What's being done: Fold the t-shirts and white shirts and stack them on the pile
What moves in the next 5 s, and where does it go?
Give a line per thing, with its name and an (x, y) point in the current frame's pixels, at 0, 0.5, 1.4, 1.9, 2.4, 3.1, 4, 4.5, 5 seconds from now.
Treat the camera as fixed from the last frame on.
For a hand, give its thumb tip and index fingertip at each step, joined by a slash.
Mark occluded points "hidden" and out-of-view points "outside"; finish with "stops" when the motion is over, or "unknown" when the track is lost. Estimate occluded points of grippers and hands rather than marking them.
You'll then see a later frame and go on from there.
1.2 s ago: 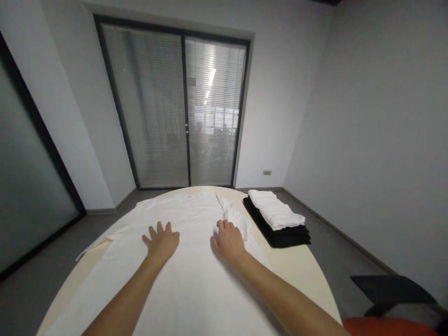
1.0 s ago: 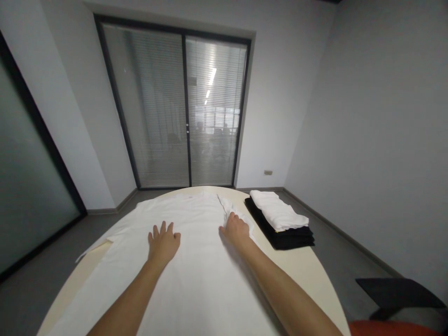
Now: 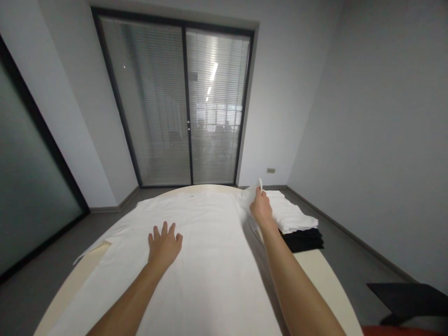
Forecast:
right hand: (258, 202)/(258, 188) (230, 220)/(230, 197) (243, 224)/(237, 217) (236, 222)/(236, 221) (224, 221)/(229, 217) (226, 221)/(219, 221) (228, 220)/(226, 213) (241, 222)/(236, 216) (236, 222)/(233, 219)

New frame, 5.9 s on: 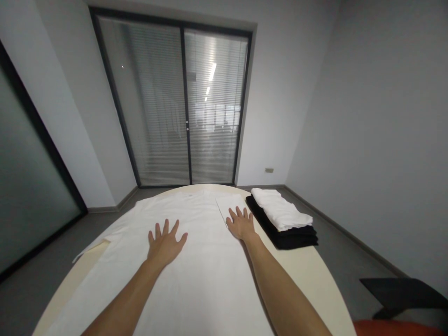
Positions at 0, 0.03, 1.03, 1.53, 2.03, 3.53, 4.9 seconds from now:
white t-shirt: (181, 254) (181, 254) (181, 260) (180, 261) (179, 261) (176, 264) (176, 264)
left hand: (185, 234)/(178, 221) (185, 234)/(179, 221) (203, 243)/(201, 228) (202, 243)/(201, 228) (202, 243)/(201, 228) (202, 241)/(201, 227) (198, 237)/(201, 228)
right hand: (228, 218)/(231, 209) (228, 219)/(231, 209) (239, 217)/(243, 215) (243, 219)/(250, 218) (246, 229)/(249, 223) (222, 249)/(225, 243) unknown

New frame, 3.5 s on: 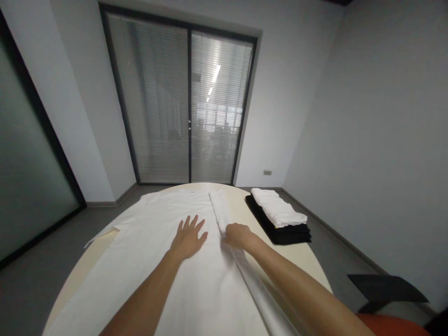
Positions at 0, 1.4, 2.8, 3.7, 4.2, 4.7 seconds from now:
white t-shirt: (182, 252) (181, 253) (180, 250) (180, 250) (177, 246) (176, 244)
left hand: (206, 233)/(204, 221) (202, 229)/(204, 221) (199, 229)/(202, 221) (197, 226)/(199, 221) stops

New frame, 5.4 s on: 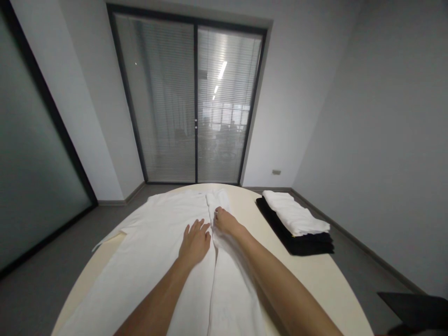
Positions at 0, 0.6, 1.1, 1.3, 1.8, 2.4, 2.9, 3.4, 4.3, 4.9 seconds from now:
white t-shirt: (186, 255) (197, 246) (200, 244) (199, 248) (199, 262) (199, 265) (200, 262) (200, 259) stops
left hand: (206, 233)/(210, 224) (221, 222)/(223, 216) (223, 215)/(226, 212) (225, 236)/(228, 229) (228, 278)/(239, 267) (243, 335)/outside outside unknown
right hand: (215, 217)/(216, 212) (223, 215)/(229, 209) (227, 210)/(232, 204) (228, 211)/(230, 206) (244, 239)/(232, 234) (244, 246)/(233, 236) (240, 251)/(231, 243) (240, 259)/(232, 242) (235, 243)/(230, 242) (233, 244)/(228, 240)

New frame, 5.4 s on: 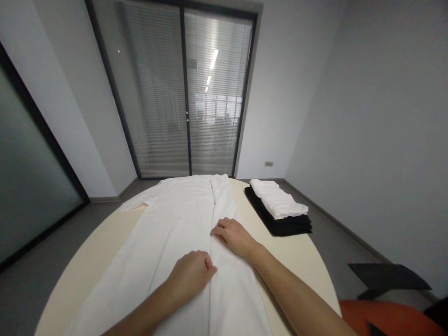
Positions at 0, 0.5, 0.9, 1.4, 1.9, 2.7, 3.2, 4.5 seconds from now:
left hand: (212, 267)/(210, 274) (211, 281)/(204, 290) (208, 331)/(214, 314) (213, 330)/(210, 331) outside/(215, 328) (210, 259)/(213, 237) (209, 257)/(213, 236) (212, 267)/(215, 239)
right hand: (215, 234)/(211, 235) (213, 238)/(208, 233) (218, 236)/(210, 231) (217, 237)/(210, 230) (219, 240)/(214, 227) (219, 228)/(213, 220) (214, 200)/(218, 196) (209, 217)/(213, 205)

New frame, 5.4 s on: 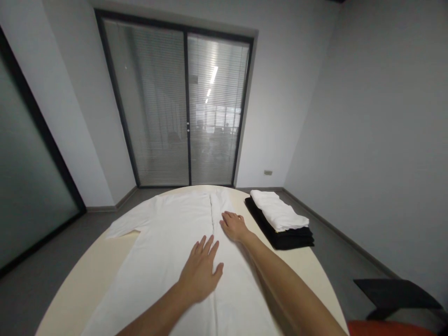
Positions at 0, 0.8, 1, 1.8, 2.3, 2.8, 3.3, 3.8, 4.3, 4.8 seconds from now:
white t-shirt: (186, 256) (185, 242) (186, 241) (183, 249) (184, 252) (184, 253) (193, 252) (193, 250) stops
left hand: (221, 264)/(218, 242) (220, 257)/(218, 237) (220, 256)/(219, 236) (220, 258)/(217, 238) (169, 220)/(165, 215) (156, 227)/(142, 224) (171, 228)/(154, 223) (141, 223)/(141, 221) (140, 218)/(138, 211) (159, 214)/(164, 200)
right hand: (222, 221)/(222, 215) (213, 202)/(221, 195) (214, 200)/(221, 194) unknown

